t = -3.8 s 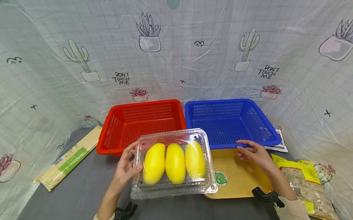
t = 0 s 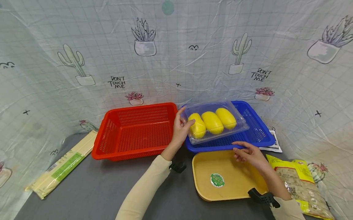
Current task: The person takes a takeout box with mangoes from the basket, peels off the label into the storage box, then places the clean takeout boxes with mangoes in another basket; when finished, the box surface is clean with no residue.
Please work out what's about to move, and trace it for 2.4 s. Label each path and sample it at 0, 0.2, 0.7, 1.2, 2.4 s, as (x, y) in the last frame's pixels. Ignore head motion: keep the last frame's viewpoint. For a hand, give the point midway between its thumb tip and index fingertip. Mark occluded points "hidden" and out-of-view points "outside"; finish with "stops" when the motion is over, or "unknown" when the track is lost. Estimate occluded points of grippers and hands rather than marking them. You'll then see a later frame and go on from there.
clear plastic takeout box with three mangoes: (213, 122) (214, 122) (217, 123) (219, 126) (224, 127)
left hand: (189, 113) (192, 112) (197, 113) (201, 115) (205, 123)

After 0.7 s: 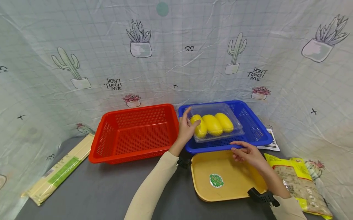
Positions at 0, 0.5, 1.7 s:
clear plastic takeout box with three mangoes: (215, 123) (217, 126) (222, 127)
left hand: (195, 114) (199, 115) (203, 123)

